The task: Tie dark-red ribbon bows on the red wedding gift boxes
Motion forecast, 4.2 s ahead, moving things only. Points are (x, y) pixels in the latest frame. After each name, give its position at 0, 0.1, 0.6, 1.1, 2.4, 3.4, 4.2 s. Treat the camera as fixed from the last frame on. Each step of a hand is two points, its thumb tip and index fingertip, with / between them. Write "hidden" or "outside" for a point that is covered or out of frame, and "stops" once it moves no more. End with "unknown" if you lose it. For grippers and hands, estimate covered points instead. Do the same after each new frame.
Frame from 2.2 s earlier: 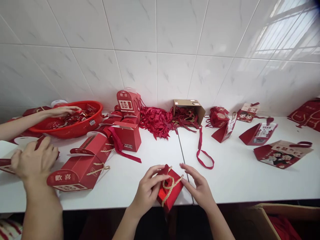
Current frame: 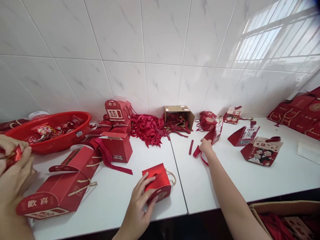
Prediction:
shiny red gift box with rope handles: (157, 183) (157, 183) (152, 187) (152, 187) (158, 186) (158, 188) (158, 199)
dark-red ribbon: (198, 152) (200, 152) (184, 184) (157, 202) (175, 215) (170, 200) (171, 212)
left hand: (153, 198)/(159, 188) (153, 196)/(159, 186) (177, 204)/(175, 179) (125, 198)/(128, 224) (154, 194)/(160, 193) (160, 178)/(166, 178) (144, 185)/(145, 178)
right hand: (197, 142)/(199, 140) (198, 141)/(200, 139) (190, 184)/(188, 172) (190, 197)/(185, 186) (170, 193)/(170, 178) (166, 180)/(165, 175) (158, 177)/(161, 184)

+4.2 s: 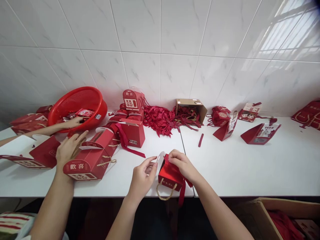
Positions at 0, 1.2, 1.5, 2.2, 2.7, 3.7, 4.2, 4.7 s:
dark-red ribbon: (182, 185) (161, 163) (172, 165) (170, 164) (171, 163) (171, 164) stops
left hand: (158, 163)/(158, 159) (134, 164)/(135, 169) (155, 161)/(155, 157) (158, 159)/(155, 166) (156, 159)/(154, 160) (145, 162)/(148, 155) (146, 164)/(148, 157) (145, 164)/(147, 158)
right hand: (171, 158)/(173, 164) (188, 160)/(186, 159) (186, 167)/(184, 169) (181, 171)/(186, 177) (196, 161)/(199, 159) (189, 164)/(191, 165) (186, 172)/(184, 170) (189, 163)/(189, 161)

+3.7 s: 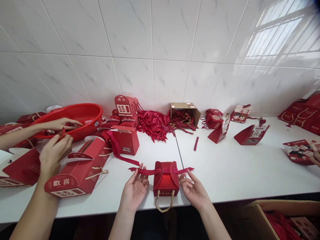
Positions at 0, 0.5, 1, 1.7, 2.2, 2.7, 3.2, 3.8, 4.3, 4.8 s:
dark-red ribbon: (166, 171) (165, 171) (164, 170) (165, 170) (166, 171) (171, 144) (163, 155) (168, 154) (166, 173) (167, 174)
left hand: (139, 171)/(142, 164) (140, 174)/(142, 166) (139, 174)/(142, 166) (123, 153)/(124, 151) (147, 141)/(149, 139) (168, 147)/(160, 137) (158, 151)/(159, 143) (153, 162)/(148, 143) (142, 173)/(141, 172) (154, 169)/(150, 175)
right hand: (185, 170)/(187, 172) (182, 179)/(180, 178) (185, 169)/(185, 167) (196, 154)/(197, 152) (194, 140)/(194, 139) (177, 147)/(174, 148) (177, 156)/(166, 157) (190, 156)/(184, 151) (197, 168)/(197, 161) (181, 169)/(186, 168)

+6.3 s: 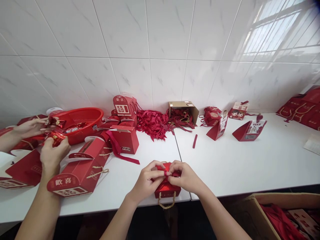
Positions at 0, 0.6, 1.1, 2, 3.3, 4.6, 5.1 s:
shiny red gift box with rope handles: (167, 183) (167, 183) (163, 182) (211, 150) (238, 140) stops
dark-red ribbon: (166, 173) (165, 173) (163, 176) (220, 147) (242, 134) stops
dark-red ribbon: (117, 151) (117, 151) (117, 151) (121, 155) (173, 178) (183, 178) (168, 203)
red gift box with rounded printed flaps: (76, 177) (76, 177) (76, 177) (76, 177) (76, 177) (152, 173) (159, 172)
left hand: (162, 175)/(169, 178) (151, 172)/(153, 176) (149, 170)/(148, 178) (137, 168)/(139, 166) (156, 207)/(158, 211) (145, 189)/(149, 167) (155, 194)/(146, 209)
right hand: (169, 179)/(169, 179) (179, 174)/(179, 176) (181, 179)/(181, 181) (206, 161)/(232, 151) (184, 176)/(179, 177) (186, 179)/(184, 187) (177, 201)/(182, 214)

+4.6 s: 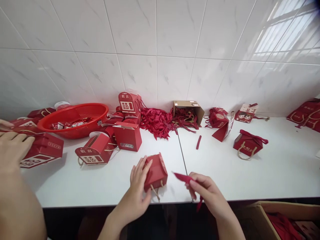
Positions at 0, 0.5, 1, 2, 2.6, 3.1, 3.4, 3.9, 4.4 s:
dark-red ribbon: (187, 180) (172, 205) (181, 200) (189, 190) (184, 185) (176, 185) (172, 167) (161, 164) (154, 162)
red gift box with rounded printed flaps: (155, 172) (162, 172) (162, 172) (162, 174) (164, 173) (164, 174) (161, 173) (159, 175) (159, 177)
left hand: (147, 187)/(152, 166) (157, 194)/(147, 208) unknown
right hand: (190, 180)/(188, 189) (180, 203)/(184, 217) (245, 203)/(248, 221) (190, 171)/(186, 163) (177, 172)/(171, 166) (174, 164)/(170, 155) (183, 159)/(180, 160) (162, 157)/(159, 160) (160, 159)/(156, 162)

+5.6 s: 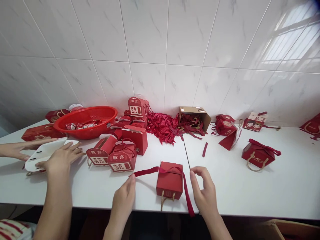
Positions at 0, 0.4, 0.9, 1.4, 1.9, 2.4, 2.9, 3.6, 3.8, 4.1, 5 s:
dark-red ribbon: (162, 169) (175, 170) (181, 173) (177, 175) (174, 175) (173, 177) (173, 175) (174, 171) (176, 173) (180, 176) (180, 152)
red gift box with rounded printed flaps: (170, 180) (170, 180) (170, 180) (174, 182) (173, 182) (173, 182) (173, 182) (175, 184) stops
left hand: (136, 176)/(137, 174) (154, 167)/(155, 170) (158, 168)/(153, 177) (157, 178)/(152, 187) (158, 174)/(150, 187) (154, 176)/(149, 184) (161, 201)/(162, 191) (127, 162)/(131, 160) (135, 153)/(135, 150) (159, 143)/(157, 141) (175, 154)/(170, 141)
right hand: (191, 173)/(189, 173) (184, 184)/(182, 186) (196, 177)/(194, 172) (201, 176)/(201, 179) (202, 176)/(202, 182) (197, 179)/(194, 183) (194, 190)/(186, 181) (210, 166)/(209, 166) (213, 155)/(212, 151) (209, 142)/(204, 146) (181, 154)/(175, 157)

